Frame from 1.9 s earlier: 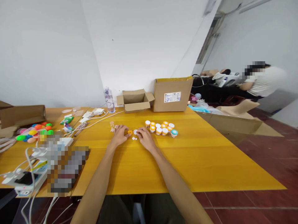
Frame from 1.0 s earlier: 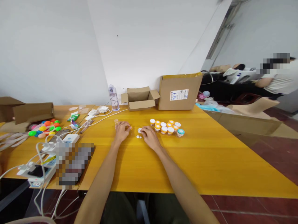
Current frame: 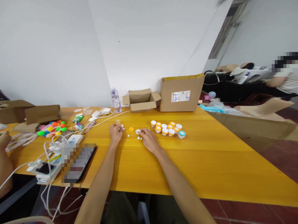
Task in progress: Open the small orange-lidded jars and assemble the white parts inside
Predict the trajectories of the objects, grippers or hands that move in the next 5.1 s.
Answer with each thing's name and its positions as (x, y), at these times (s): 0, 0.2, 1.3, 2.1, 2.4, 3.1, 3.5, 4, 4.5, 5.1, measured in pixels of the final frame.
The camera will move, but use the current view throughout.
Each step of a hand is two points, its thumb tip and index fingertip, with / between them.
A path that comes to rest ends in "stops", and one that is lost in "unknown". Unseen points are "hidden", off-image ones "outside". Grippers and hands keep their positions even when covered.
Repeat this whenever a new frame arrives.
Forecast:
orange lid: (131, 129) (131, 129) (131, 129) (131, 129) (130, 130) (126, 133) (125, 134) stops
white round lid insert: (138, 132) (139, 131) (125, 127) (123, 126) stops
tiny white disc: (138, 138) (138, 138) (138, 138) (138, 138) (138, 138) (137, 137) (137, 133) (135, 133) (132, 131) (124, 130)
left hand: (121, 129)/(121, 129) (118, 130)/(120, 129) (117, 129)/(119, 127) (123, 127)/(125, 124) (131, 134)/(133, 132) (123, 135)/(127, 136) (121, 136)/(126, 136) (120, 135)/(126, 134) (120, 134)/(127, 131) (117, 134)/(122, 128)
right hand: (144, 138)/(135, 134) (145, 138)/(136, 133) (126, 131)/(123, 130) (136, 131)/(134, 129) (136, 138)/(135, 134) (138, 137)/(135, 138) (139, 133)/(134, 134) (134, 132)/(132, 132) (132, 132)/(128, 132) (126, 132)/(121, 134)

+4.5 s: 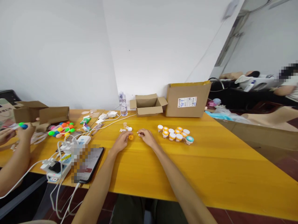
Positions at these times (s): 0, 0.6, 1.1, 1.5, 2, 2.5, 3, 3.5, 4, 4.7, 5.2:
orange lid: (131, 137) (131, 137) (131, 137) (130, 138) (130, 137) (126, 135) (123, 133) hidden hidden hidden (121, 133)
white round lid insert: (130, 129) (130, 129) (130, 129) (130, 129) (130, 129) (129, 129) (125, 128) stops
tiny white disc: (139, 134) (131, 133) (132, 135) (132, 135) (132, 135) hidden hidden hidden hidden hidden hidden
small jar with white and orange lid: (160, 128) (160, 128) (160, 128) (160, 128) (160, 128) (160, 128) (160, 128) (160, 128) (160, 128) (150, 133) (142, 136)
left hand: (126, 137)/(133, 135) (123, 137)/(129, 132) (123, 134)/(127, 133) (127, 136)/(129, 132) (122, 135)/(127, 132) (120, 134)/(123, 129) (118, 132)/(119, 128) (118, 130)/(118, 127) (130, 136)/(134, 135) (130, 137)/(133, 132) (140, 137)/(142, 135)
right hand: (138, 135)/(134, 135) (132, 135)/(128, 137) (141, 139)/(137, 140) (139, 143)/(134, 142) (136, 143)/(132, 138) (124, 137)/(130, 129) (120, 134)/(127, 125) (119, 137)/(122, 121) (136, 143)/(137, 132) (153, 132)/(150, 131) (139, 137)/(141, 136)

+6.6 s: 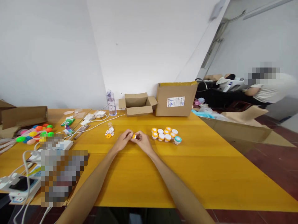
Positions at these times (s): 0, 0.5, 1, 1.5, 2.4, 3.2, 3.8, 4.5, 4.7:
orange lid: (109, 136) (109, 136) (109, 136) (109, 136) hidden hidden hidden hidden (123, 132)
small jar with white and orange lid: (135, 136) (138, 134) (142, 133) stops
small jar with teal lid: (177, 140) (177, 140) (177, 140) (177, 147) (134, 152) (130, 137) (131, 137) (135, 141) (134, 141)
left hand: (133, 133)/(133, 136) (133, 135)/(134, 133) (126, 135)/(129, 131) (122, 133)/(123, 127) (121, 130)/(117, 124) (120, 126)/(117, 123) (120, 120)/(117, 118) (124, 140)/(126, 139) (124, 139)/(126, 137)
right hand: (129, 139)/(133, 137) (136, 135)/(134, 131) (151, 133)/(154, 122) (173, 146)/(174, 137) (135, 154)/(129, 144) (131, 139)/(126, 133) (130, 139)/(126, 135) (129, 142)/(131, 139) (129, 141)/(132, 139)

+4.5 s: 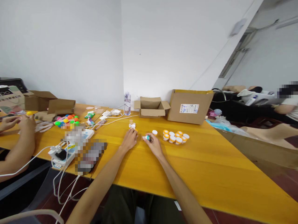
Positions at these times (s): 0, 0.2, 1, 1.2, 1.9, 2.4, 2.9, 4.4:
clear plastic jar cap: (144, 138) (144, 138) (143, 138) (142, 138) (144, 137) (144, 137) (132, 126) (119, 128)
left hand: (136, 136)/(138, 136) (136, 136)/(138, 134) (144, 135)/(144, 137) (142, 134)/(140, 140) (143, 134)/(143, 138) (145, 136)/(144, 137) (135, 128)/(134, 131) (144, 139)/(145, 141)

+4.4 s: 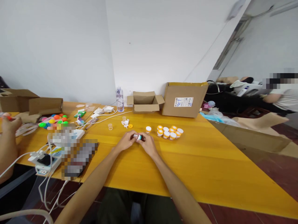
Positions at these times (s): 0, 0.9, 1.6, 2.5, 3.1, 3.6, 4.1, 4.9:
left hand: (137, 137)/(138, 139) (137, 137)/(138, 140) (137, 135)/(136, 137) (135, 132)/(135, 132) (135, 133)/(135, 133) (135, 133)/(135, 133) (136, 133)/(136, 133) (141, 138)/(139, 136)
right hand: (135, 140)/(135, 137) (135, 140)/(134, 138) (135, 140)/(134, 138) (139, 140)/(138, 134) (141, 138)/(140, 135) (141, 138)/(139, 135) (141, 138)/(141, 135) (139, 134)/(138, 138)

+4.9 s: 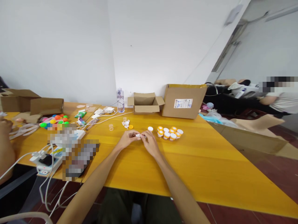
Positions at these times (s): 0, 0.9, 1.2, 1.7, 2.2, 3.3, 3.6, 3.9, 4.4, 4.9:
left hand: (142, 139)/(140, 137) (142, 140)/(141, 137) (142, 140)/(141, 137) (142, 140)/(142, 137) (142, 139)/(141, 138) (134, 134)/(135, 135) (127, 136)/(131, 138) (124, 135)/(129, 134) (140, 136)/(140, 136) (141, 138)/(140, 137)

